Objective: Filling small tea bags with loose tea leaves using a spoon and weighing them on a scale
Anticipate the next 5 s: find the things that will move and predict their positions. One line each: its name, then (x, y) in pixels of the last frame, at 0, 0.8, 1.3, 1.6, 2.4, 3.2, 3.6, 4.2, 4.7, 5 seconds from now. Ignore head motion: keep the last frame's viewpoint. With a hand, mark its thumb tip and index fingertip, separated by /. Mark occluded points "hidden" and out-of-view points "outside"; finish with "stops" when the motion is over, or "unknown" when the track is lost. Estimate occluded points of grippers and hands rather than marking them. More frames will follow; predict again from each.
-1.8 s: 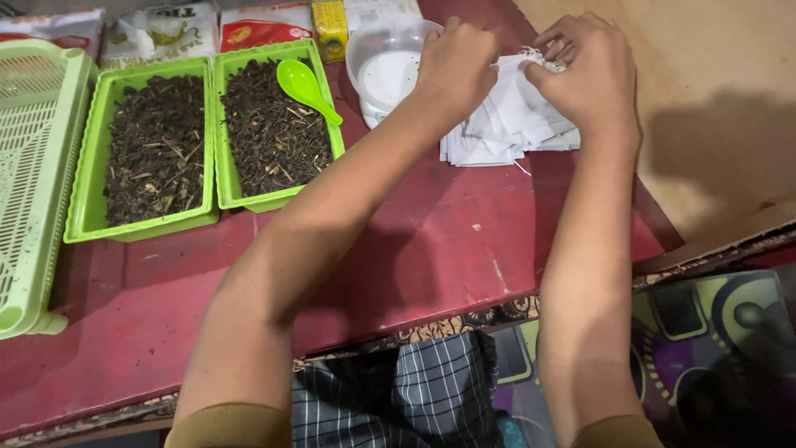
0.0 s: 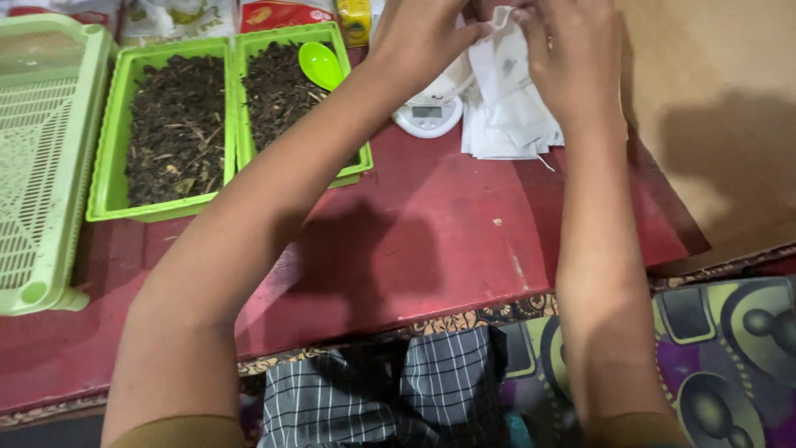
white drawstring tea bag: (501, 60) (335, 45) (246, 59) (277, 86) (250, 94) (251, 101) (255, 105) (264, 82) (264, 93) (261, 95)
left hand: (485, 30)/(482, 18) (300, 3)/outside (235, 32)/(219, 52) (248, 56)/(241, 77) (230, 55)/(238, 39) (268, 100)/(243, 78) (286, 119)/(241, 69) (279, 111)/(257, 44) (284, 117)/(263, 60) (284, 114)/(271, 58)
right hand: (527, 12)/(520, 5) (363, 7)/(366, 9) (276, 30)/(264, 18) (288, 39)/(270, 33) (287, 63)/(278, 71) (277, 85)/(270, 72) (277, 89)/(257, 74) (303, 82)/(283, 86) (277, 93)/(273, 78) (282, 92)/(276, 81)

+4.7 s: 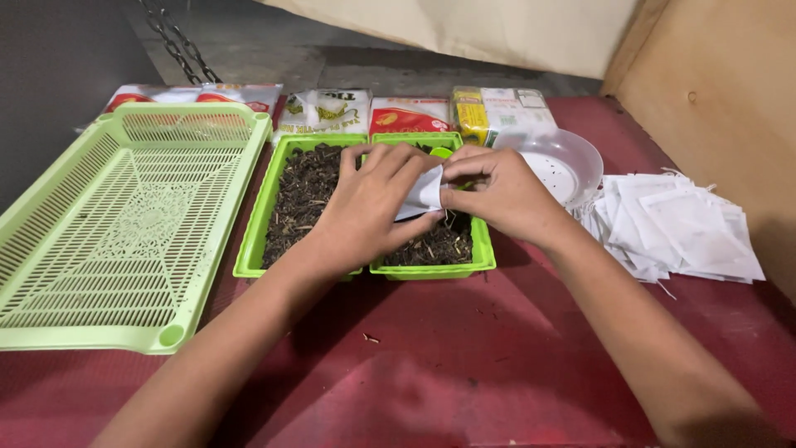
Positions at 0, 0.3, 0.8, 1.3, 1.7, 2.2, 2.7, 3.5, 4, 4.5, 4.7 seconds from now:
white drawstring tea bag: (422, 194) (418, 196) (402, 177) (401, 173) (400, 177) (399, 175) (400, 177) (402, 174) (398, 178) stops
green plastic spoon: (443, 154) (443, 154) (443, 154) (451, 171) (444, 168) (443, 181) (448, 180) (451, 198) (451, 196) (459, 189) (461, 188)
left hand: (437, 218)/(431, 169) (439, 216)/(439, 169) (423, 183)/(420, 152) (412, 170)/(412, 143) (412, 176)/(407, 143) (410, 172)/(410, 145) (404, 166)/(406, 128) (411, 173)/(410, 135) (422, 184)/(401, 133) (425, 187)/(408, 142) (419, 180)/(411, 144)
right hand: (431, 196)/(428, 182) (435, 195)/(431, 185) (450, 182)/(484, 158) (472, 172)/(488, 165) (475, 166)/(476, 162) (465, 168)/(470, 170) (487, 183)/(466, 161) (462, 182)/(471, 186) (460, 181)/(467, 188) (470, 169)/(478, 177) (477, 164)/(484, 169)

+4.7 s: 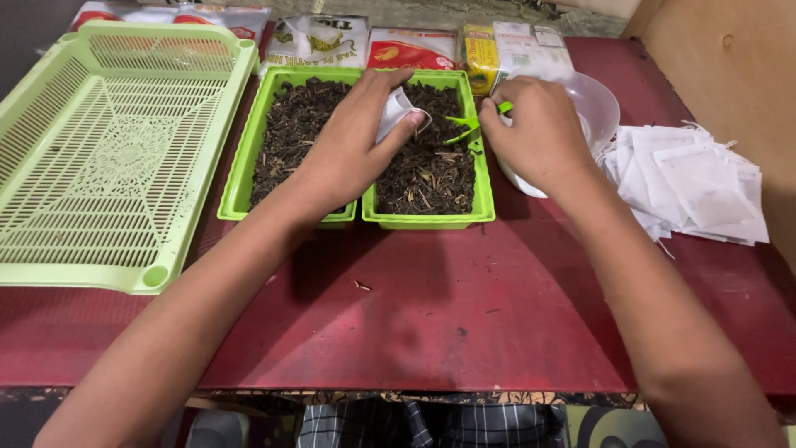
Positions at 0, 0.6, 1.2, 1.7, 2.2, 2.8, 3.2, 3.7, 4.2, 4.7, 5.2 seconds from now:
white drawstring tea bag: (396, 116) (399, 125) (403, 128) (402, 128) (405, 133) stops
green plastic spoon: (468, 126) (471, 119) (474, 117) (473, 108) (470, 111) (464, 109) (463, 107) (464, 104) (462, 104) (462, 101) (463, 97)
left hand: (421, 118)/(414, 75) (428, 137)/(408, 94) (432, 143)/(411, 116) (428, 140)/(412, 100) (432, 146)/(416, 107) (437, 157)/(427, 98) (439, 161)/(416, 81) (433, 162)/(419, 84) (431, 163)/(421, 87) (431, 169)/(421, 85) (426, 132)/(420, 80)
right hand: (486, 104)/(493, 111) (501, 99)/(505, 109) (506, 99)/(501, 114) (506, 89)/(505, 102) (501, 90)/(505, 108) (485, 87)/(491, 99) (487, 85)/(493, 94) (486, 82)/(493, 90) (482, 82)/(490, 92) (481, 79)/(488, 90) (479, 74)/(488, 87)

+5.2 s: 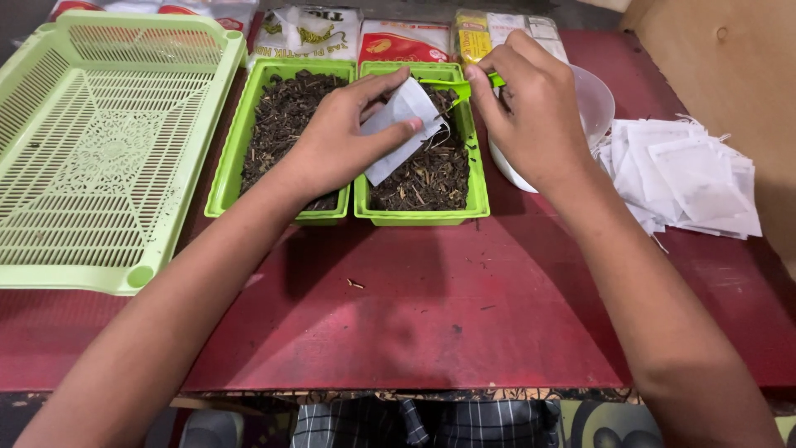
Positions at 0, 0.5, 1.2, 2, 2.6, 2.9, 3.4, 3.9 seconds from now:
white drawstring tea bag: (400, 129) (401, 130) (399, 131) (394, 138) (392, 140) (383, 138) (379, 132) (364, 96)
green plastic spoon: (455, 88) (453, 83) (453, 87) (462, 89) (467, 88) (470, 87) (469, 94) (464, 105)
left hand: (418, 125)/(411, 71) (403, 100)/(414, 71) (402, 95)/(402, 84) (394, 93)/(388, 97) (392, 95)/(388, 85) (377, 94)/(391, 81) (370, 97)/(388, 94) (364, 61)/(341, 38)
right hand: (471, 64)/(481, 78) (467, 66)/(475, 76) (466, 67)/(474, 78) (487, 61)/(497, 81) (500, 64)/(507, 84) (503, 63)/(510, 83) (500, 72)/(504, 86) (493, 80)/(492, 99)

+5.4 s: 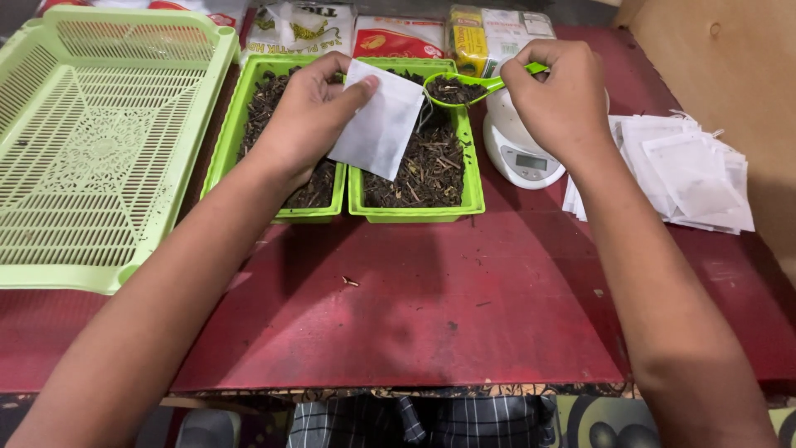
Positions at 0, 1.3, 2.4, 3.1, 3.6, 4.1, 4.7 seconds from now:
white drawstring tea bag: (377, 121) (366, 99) (387, 123) (383, 128) (405, 123) (397, 116) (397, 110)
green plastic spoon: (475, 86) (444, 125) (472, 114) (472, 114) (472, 114) (472, 114) hidden
left hand: (376, 81)/(372, 82) (368, 66)/(354, 65) (409, 110)/(383, 102) (415, 123)/(381, 111) (422, 132)/(409, 105) (421, 118)/(424, 92) (427, 121)/(430, 95)
right hand: (514, 69)/(510, 86) (475, 110)/(469, 107) (415, 100)/(424, 97) (428, 108)/(431, 107) (444, 107)/(422, 106) (426, 104)/(417, 107) (429, 103)/(424, 91)

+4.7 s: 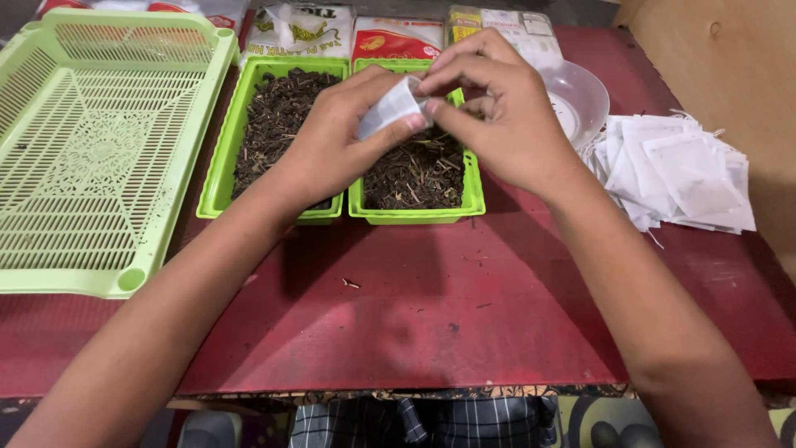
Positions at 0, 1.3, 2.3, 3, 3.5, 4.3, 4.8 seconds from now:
white drawstring tea bag: (393, 111) (379, 96) (389, 119) (389, 112) (389, 107) stops
green plastic spoon: hidden (468, 65) (454, 77) (440, 65) (439, 63) (424, 56) (414, 62)
left hand: (423, 121)/(426, 96) (388, 82)/(399, 64) (417, 122)/(413, 63) (416, 145)/(408, 59) (414, 139)/(398, 47) (413, 139)/(389, 39) (413, 135)/(403, 41)
right hand: (426, 104)/(420, 92) (505, 42)/(522, 54) (479, 49)/(496, 52) (465, 40)/(486, 36) (456, 39)/(475, 39) (446, 31)/(469, 34) (425, 32)/(456, 43)

